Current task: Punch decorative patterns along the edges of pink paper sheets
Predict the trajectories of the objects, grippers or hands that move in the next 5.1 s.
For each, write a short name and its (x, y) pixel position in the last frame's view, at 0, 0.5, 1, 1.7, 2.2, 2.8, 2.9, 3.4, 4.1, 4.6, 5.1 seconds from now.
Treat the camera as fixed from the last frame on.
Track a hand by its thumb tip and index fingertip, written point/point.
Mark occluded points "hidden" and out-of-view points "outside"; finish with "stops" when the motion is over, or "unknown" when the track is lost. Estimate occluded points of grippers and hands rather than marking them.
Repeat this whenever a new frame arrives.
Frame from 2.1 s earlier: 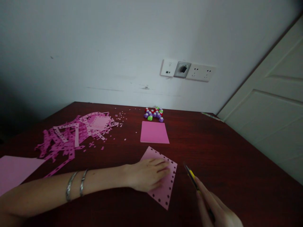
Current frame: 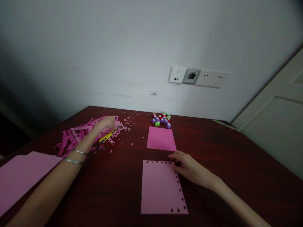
pink paper sheet with punched border: (162, 185) (160, 183) (170, 152) (168, 146) (170, 143) (172, 146) (171, 142) (168, 127) (158, 141) (164, 141) (160, 146)
left hand: (117, 128)/(113, 127) (150, 140)/(148, 140) (169, 134)/(166, 138) (168, 136)/(165, 138) (167, 136)/(163, 138) (169, 137)/(164, 141) (169, 136)/(164, 140) (159, 121)/(159, 123) (163, 132)/(157, 135) (167, 132)/(166, 134) (165, 132)/(165, 133)
right hand: (175, 165)/(167, 157) (173, 165)/(171, 165) (173, 136)/(169, 136) (165, 140)/(163, 141) (168, 136)/(164, 137) (167, 142)/(163, 137) (169, 142)/(163, 136) (174, 120)/(177, 118) (165, 124)/(167, 133) (164, 123)/(167, 134) (163, 124)/(163, 134)

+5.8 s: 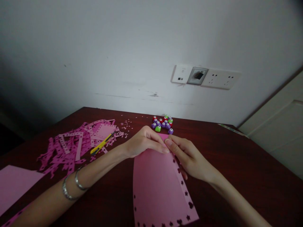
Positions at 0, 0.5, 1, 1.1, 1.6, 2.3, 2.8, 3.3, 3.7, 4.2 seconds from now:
pink paper sheet with punched border: (160, 183) (159, 183) (161, 169) (159, 166) (152, 165) (163, 158) (176, 169) (177, 175) (171, 163) (172, 165)
left hand: (168, 153)/(168, 152) (166, 154)/(166, 152) (167, 153)/(165, 155) (165, 150)/(163, 152) (160, 142)/(159, 144) (155, 143)/(159, 142) (171, 150)/(166, 153) (169, 156)/(166, 158) (171, 152)/(165, 156) (171, 153)/(164, 158)
right hand: (165, 142)/(164, 152) (165, 144)/(166, 155) (166, 142)/(166, 152) (167, 140)/(166, 152) (167, 141)/(167, 154) (174, 146)/(171, 146) (170, 159)/(166, 154) (171, 161)/(167, 158) (167, 158)/(163, 147) (167, 159)/(162, 149)

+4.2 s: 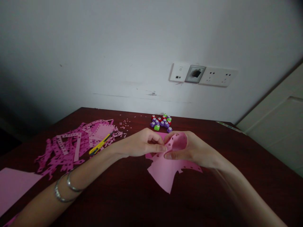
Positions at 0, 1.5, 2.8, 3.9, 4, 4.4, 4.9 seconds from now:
pink paper sheet with punched border: (170, 163) (175, 167) (173, 154) (163, 174) (163, 174) (162, 180) (162, 179)
left hand: (169, 151)/(162, 156) (166, 156)/(165, 159) (162, 138)/(161, 138) (168, 157)/(159, 158) (167, 156)/(159, 157) (165, 157)/(165, 156) (164, 158)/(163, 158)
right hand: (166, 157)/(161, 147) (167, 160)/(163, 148) (176, 139)/(178, 134) (164, 146)/(167, 158) stops

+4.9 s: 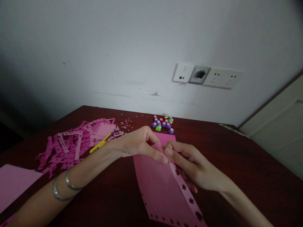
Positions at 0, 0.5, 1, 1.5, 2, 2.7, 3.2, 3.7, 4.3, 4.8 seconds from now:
pink paper sheet with punched border: (164, 187) (163, 181) (154, 163) (158, 148) (162, 173) (169, 184) (173, 190) (170, 184) (171, 199) (167, 167)
left hand: (166, 164)/(166, 163) (168, 168)/(169, 165) (162, 151)/(160, 150) (157, 136)/(157, 134) (175, 152)/(168, 158) (173, 153)/(164, 158) (169, 157)/(165, 160) (172, 155)/(169, 160) (171, 159)/(168, 164) (162, 144)/(157, 148)
right hand: (166, 151)/(169, 164) (165, 153)/(171, 165) (179, 160)/(168, 139) (182, 139)/(182, 135) (171, 161)/(169, 146) (167, 164)/(165, 168) (168, 166)/(167, 172) (165, 163)/(165, 172) (166, 171)/(167, 179) (169, 145)/(169, 148)

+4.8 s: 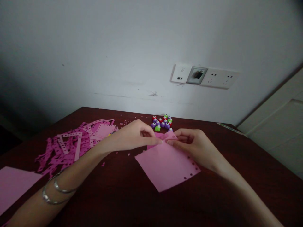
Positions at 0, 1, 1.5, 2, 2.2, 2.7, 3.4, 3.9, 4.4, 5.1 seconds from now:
pink paper sheet with punched border: (167, 161) (169, 173) (162, 156) (174, 163) (170, 168) (172, 181) (170, 162) (173, 170) (180, 166) (173, 178)
left hand: (162, 140)/(156, 144) (171, 152)/(171, 153) (166, 133)/(165, 135) (166, 140)/(164, 132) (173, 146)/(169, 148) (173, 152)/(168, 154) (167, 149)/(160, 153) (167, 147)/(158, 155) (165, 143)/(160, 149) (170, 148)/(166, 153)
right hand: (168, 141)/(168, 144) (167, 140)/(174, 155) (173, 153)/(169, 150) (175, 152)/(177, 156) (166, 154)/(170, 162) (166, 162)/(164, 166) (166, 159)/(164, 153) (170, 163)/(167, 159) (175, 156)/(171, 156) (166, 153)/(165, 161)

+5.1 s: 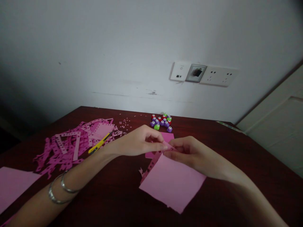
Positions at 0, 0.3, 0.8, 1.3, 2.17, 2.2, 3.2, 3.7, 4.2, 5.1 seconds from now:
pink paper sheet with punched border: (172, 180) (171, 186) (171, 191) (169, 159) (167, 162) (167, 163) (163, 146) (175, 172) (163, 174) (154, 171)
left hand: (169, 149)/(164, 154) (168, 151)/(160, 159) (166, 153)/(159, 160) (158, 134)/(152, 138) (168, 149)/(166, 153) (168, 149)/(166, 153) (158, 128)/(157, 131) (167, 143)/(163, 146) (168, 148)/(162, 155) (167, 152)/(162, 155)
right hand: (165, 155)/(164, 162) (163, 161)/(166, 169) (166, 165)/(164, 172) (169, 139)/(166, 145) (164, 141)/(166, 151) (164, 141)/(166, 151) (178, 148)/(178, 150) (172, 152)/(170, 156) (165, 159)/(164, 165) (162, 166)/(163, 166)

